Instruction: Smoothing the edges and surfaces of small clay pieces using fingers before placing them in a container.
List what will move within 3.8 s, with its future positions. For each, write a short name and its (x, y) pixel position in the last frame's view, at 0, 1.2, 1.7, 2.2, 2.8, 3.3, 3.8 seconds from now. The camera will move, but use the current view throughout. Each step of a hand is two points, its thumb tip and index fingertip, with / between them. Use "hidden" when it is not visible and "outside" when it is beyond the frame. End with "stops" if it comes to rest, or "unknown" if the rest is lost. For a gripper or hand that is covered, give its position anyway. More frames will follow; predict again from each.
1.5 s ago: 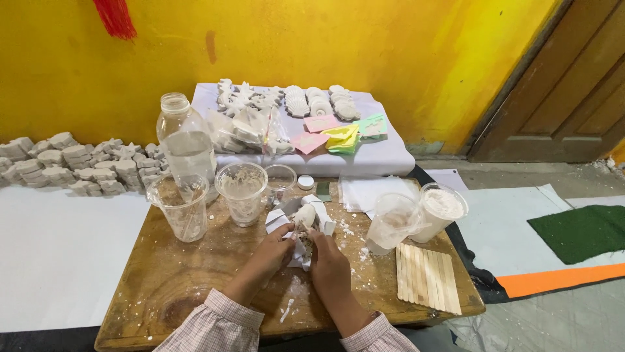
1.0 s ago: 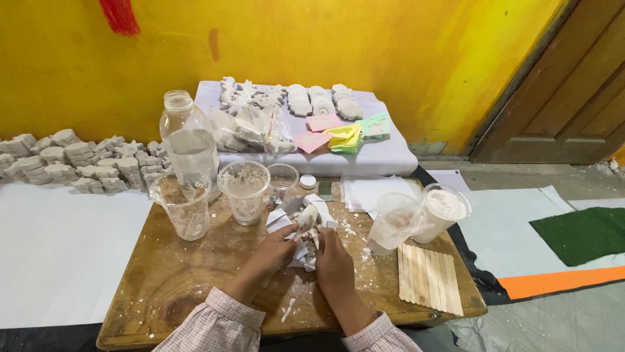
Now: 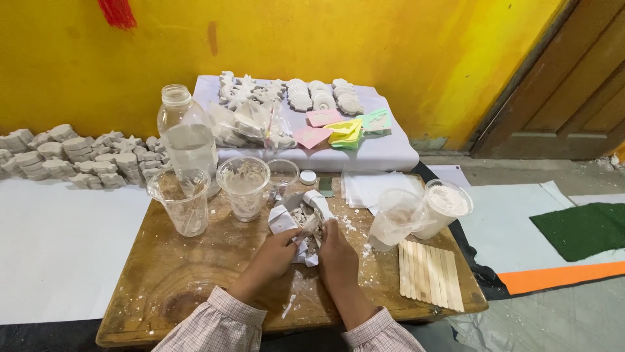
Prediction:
wooden craft stick: (320, 229) (302, 229) (315, 228) (312, 228) (317, 230) (317, 233) (320, 226)
left hand: (300, 239)/(311, 233) (294, 235)/(301, 241) (289, 233)/(294, 241) (290, 234)/(288, 240) (295, 241)/(301, 228) (295, 246)/(308, 239) (297, 242)/(306, 232)
right hand: (323, 237)/(326, 232) (307, 246)/(312, 241) (323, 241)/(326, 232) (317, 246)/(317, 236) (321, 240)/(323, 231) (323, 244)/(323, 238) (324, 239)/(321, 231)

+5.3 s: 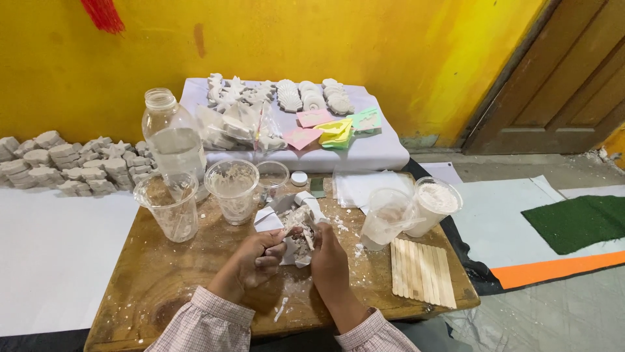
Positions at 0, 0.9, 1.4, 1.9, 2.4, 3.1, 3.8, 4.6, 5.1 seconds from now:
left hand: (281, 236)/(293, 236) (281, 235)/(294, 240) (285, 236)/(289, 249) (292, 243)/(293, 258) (285, 235)/(279, 218) (278, 236)/(280, 230) stops
right hand: (321, 245)/(318, 230) (319, 242)/(317, 233) (308, 248)/(306, 235) (318, 243)/(317, 233) (311, 246)/(309, 235) (309, 250)/(306, 237) (307, 242)/(308, 232) (309, 243)/(311, 231) (326, 242)/(323, 227)

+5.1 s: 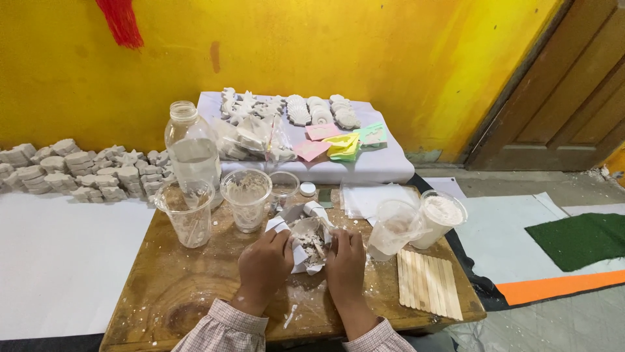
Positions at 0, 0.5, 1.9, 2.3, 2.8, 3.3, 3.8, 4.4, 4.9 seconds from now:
wooden craft stick: (325, 236) (319, 233) (317, 231) (302, 239) (318, 233) (305, 235) (322, 232) (318, 231) (297, 236)
right hand: (335, 251)/(332, 235) (324, 251)/(321, 230) (324, 254)/(323, 235) (311, 258)/(308, 242) (324, 254)/(324, 236) (313, 253)/(312, 238) (327, 248)/(325, 232) (323, 254)/(324, 233) (308, 257)/(307, 240)

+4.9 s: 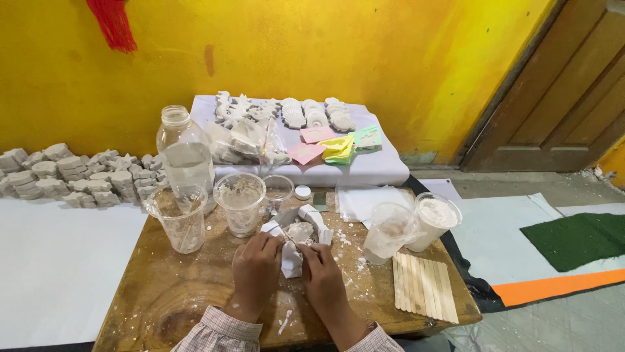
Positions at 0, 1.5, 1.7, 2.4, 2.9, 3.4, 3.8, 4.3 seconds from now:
wooden craft stick: (291, 241) (307, 242) (297, 246) (314, 238) (306, 240) (303, 242) (316, 233) (302, 242)
right hand: (302, 261)/(301, 245) (312, 265)/(311, 244) (307, 264)/(303, 247) (320, 261)/(318, 239) (311, 257)/(309, 242) (303, 260)/(307, 241) (320, 258)/(317, 238) (305, 266)/(306, 244)

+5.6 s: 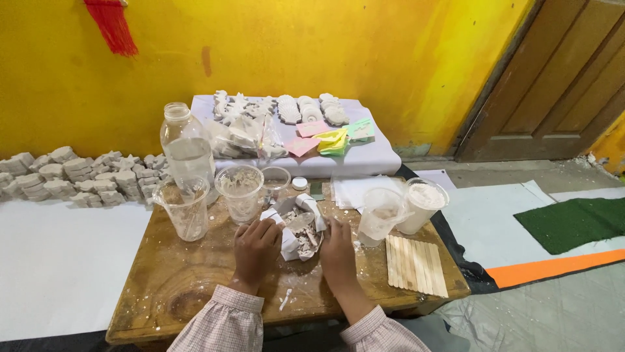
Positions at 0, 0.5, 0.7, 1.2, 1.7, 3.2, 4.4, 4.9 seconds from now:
wooden craft stick: (325, 224) (312, 236) (315, 233) (318, 233) (313, 237) (306, 236) (331, 230) (322, 231)
right hand: (328, 231)/(325, 220) (318, 246)/(316, 243) (319, 239)/(315, 237) (323, 242)/(320, 241) (318, 256)/(316, 244) (315, 264)/(309, 242) (324, 268)/(336, 242) (318, 270)/(327, 238)

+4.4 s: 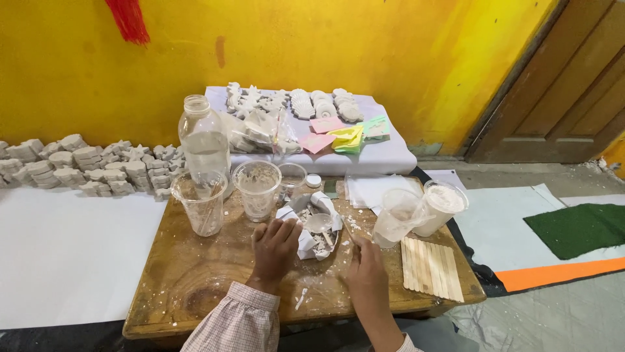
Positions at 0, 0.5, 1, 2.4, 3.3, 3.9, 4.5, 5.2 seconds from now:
wooden craft stick: (349, 232) (338, 232) (324, 236) (315, 231) (326, 236) (318, 232) (335, 232) (314, 228)
right hand: (340, 269)/(353, 244) (334, 272)/(344, 239) (336, 266)/(329, 242) (325, 257)/(321, 236) (333, 259)/(330, 239) (327, 260)/(324, 239) (340, 252)/(336, 234) (323, 254)/(319, 237)

